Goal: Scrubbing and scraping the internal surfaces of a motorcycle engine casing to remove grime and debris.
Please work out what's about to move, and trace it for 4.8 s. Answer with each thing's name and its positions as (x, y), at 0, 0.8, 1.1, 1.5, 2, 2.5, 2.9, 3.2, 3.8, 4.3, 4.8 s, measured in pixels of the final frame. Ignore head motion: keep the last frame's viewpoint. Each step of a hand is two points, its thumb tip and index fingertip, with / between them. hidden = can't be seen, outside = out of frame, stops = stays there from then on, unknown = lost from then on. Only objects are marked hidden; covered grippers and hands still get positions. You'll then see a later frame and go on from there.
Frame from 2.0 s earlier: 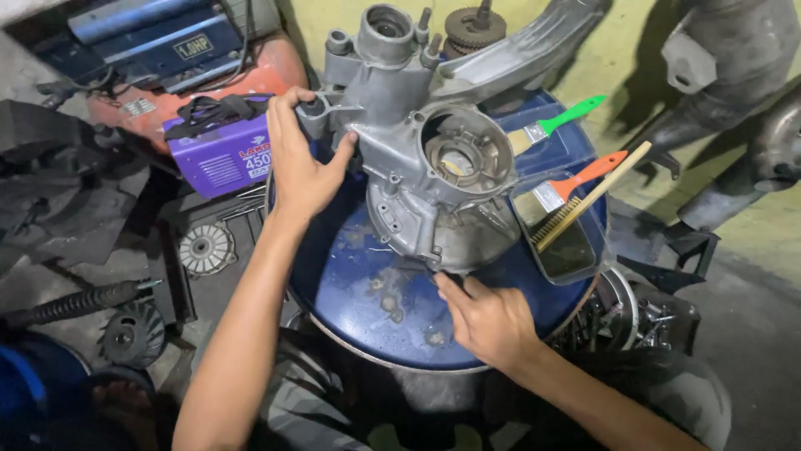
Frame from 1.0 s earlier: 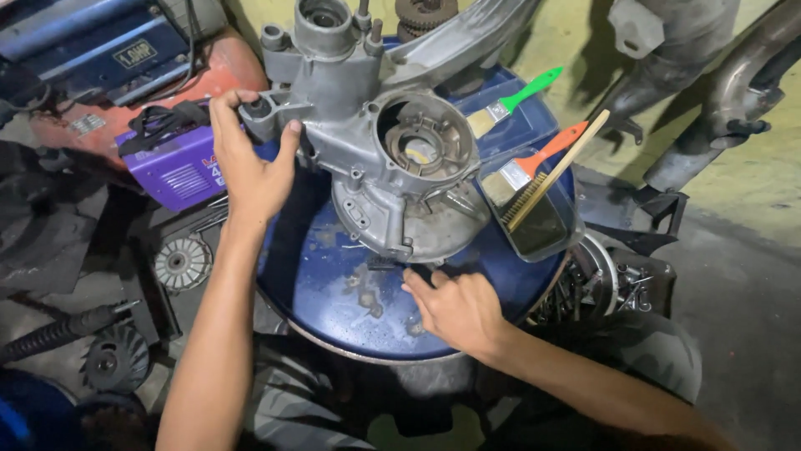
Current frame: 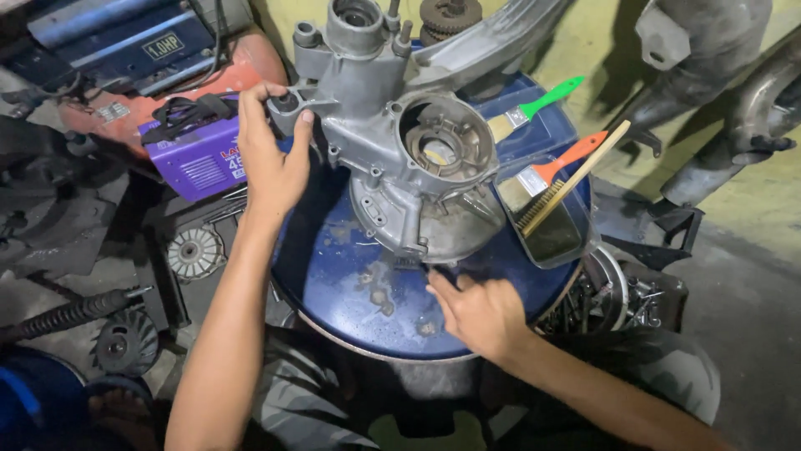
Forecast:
small black scrubbing brush: (433, 271) (436, 269) (433, 270) (432, 271) (430, 266) (595, 238) (586, 226) (466, 256) (438, 271) stops
right hand: (434, 291)/(432, 275) (436, 288)/(434, 277) (439, 292)/(431, 278) (433, 292)/(424, 271) (458, 303)/(425, 268) (611, 244)/(585, 236) (598, 245)/(576, 221) (488, 266)/(464, 251) (454, 297)/(432, 280) (444, 280)/(438, 277) (447, 280)/(440, 277)

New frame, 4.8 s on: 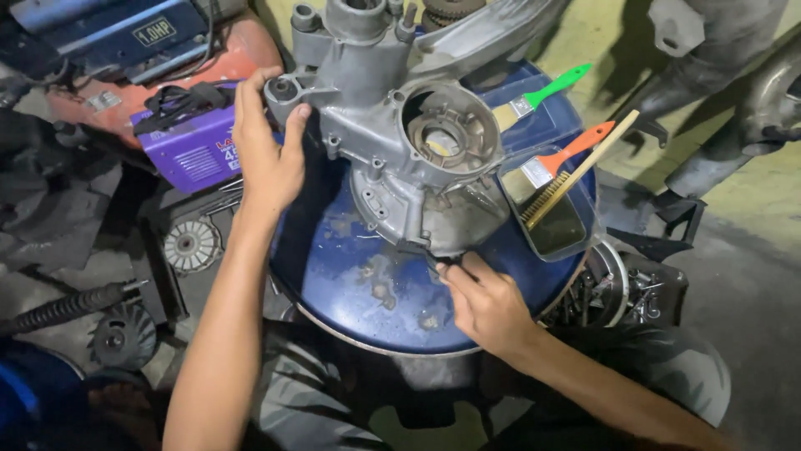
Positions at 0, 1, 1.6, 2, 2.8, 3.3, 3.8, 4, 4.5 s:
right hand: (450, 275)/(442, 272) (445, 286)/(432, 278) (462, 293)/(443, 281) (455, 290)/(437, 284) (449, 286)/(428, 276) (458, 285)/(441, 278) (468, 289)/(450, 286) (458, 300)/(437, 286) (469, 282)/(457, 283)

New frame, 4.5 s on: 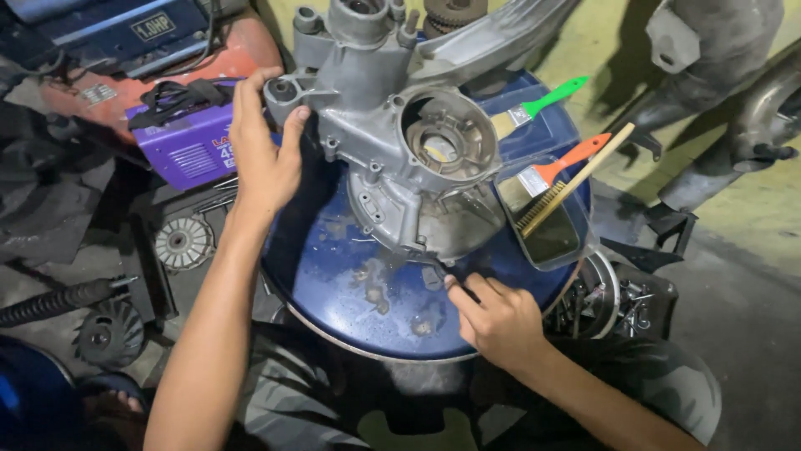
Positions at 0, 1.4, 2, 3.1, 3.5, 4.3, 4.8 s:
small black scrubbing brush: (446, 272) (430, 276) (433, 276) (432, 279) (439, 274) (453, 273) (453, 275)
right hand: (465, 287)/(453, 288) (452, 305)/(431, 290) (456, 292)/(430, 284) (457, 301)/(435, 291) (451, 287)/(445, 290) (466, 286)/(470, 285) (480, 297)/(464, 295)

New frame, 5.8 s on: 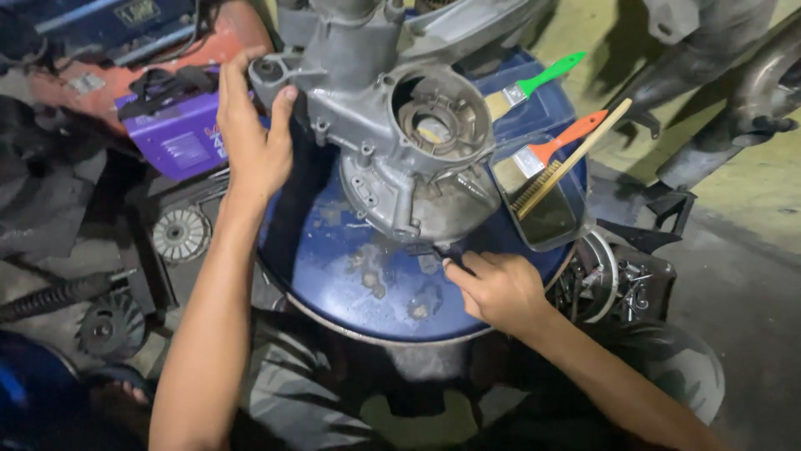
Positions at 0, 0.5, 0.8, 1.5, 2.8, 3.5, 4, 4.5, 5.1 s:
small black scrubbing brush: (448, 256) (451, 254) (576, 215) (581, 218) (446, 230) (425, 228) (445, 229) (435, 228) (428, 215)
right hand: (468, 272)/(452, 268) (473, 273)/(469, 275) (583, 218)/(587, 218) (586, 225)/(590, 231) (466, 240)/(451, 233) (436, 233)/(428, 231) (461, 236)/(450, 232) (447, 239)/(433, 238) (439, 220)/(423, 225)

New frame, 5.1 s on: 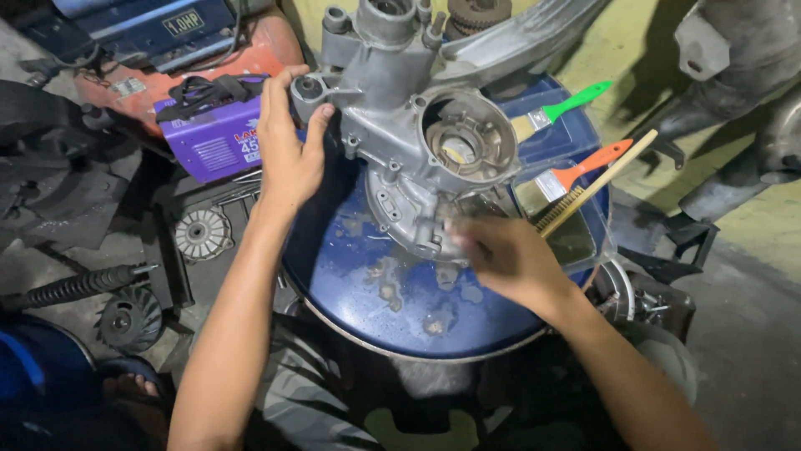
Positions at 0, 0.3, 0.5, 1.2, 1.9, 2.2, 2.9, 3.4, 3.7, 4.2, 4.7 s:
small black scrubbing brush: (453, 236) (447, 240) (450, 217) (443, 209) (450, 216) (438, 213) (440, 203) (429, 215) (429, 199) (421, 199) (399, 200)
right hand: (463, 241)/(447, 244) (459, 244)/(447, 250) (461, 218)/(452, 229) (443, 213)/(435, 232) (461, 249)/(451, 240) (445, 230)/(445, 233) (450, 213)/(446, 213) (453, 221)/(443, 239) (446, 208)/(441, 212) (443, 214)/(428, 221) (429, 214)/(401, 201)

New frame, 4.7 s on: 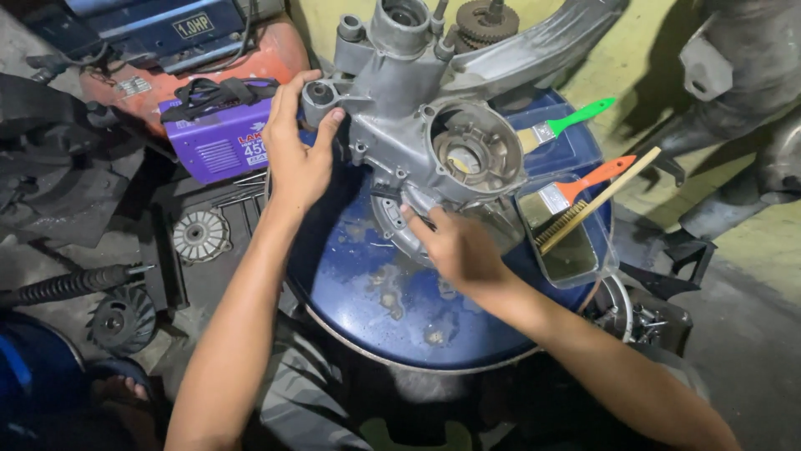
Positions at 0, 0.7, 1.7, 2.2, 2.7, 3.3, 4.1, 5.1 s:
small black scrubbing brush: (405, 207) (402, 202) (385, 189) (400, 201) (406, 191) (395, 193) (423, 171) (443, 222)
right hand: (435, 221)/(407, 207) (421, 221)/(392, 208) (404, 224)/(386, 200) (420, 239)/(400, 210) (417, 223)/(400, 194) (412, 223)/(395, 202) (453, 206)/(432, 176) (466, 227)/(443, 219)

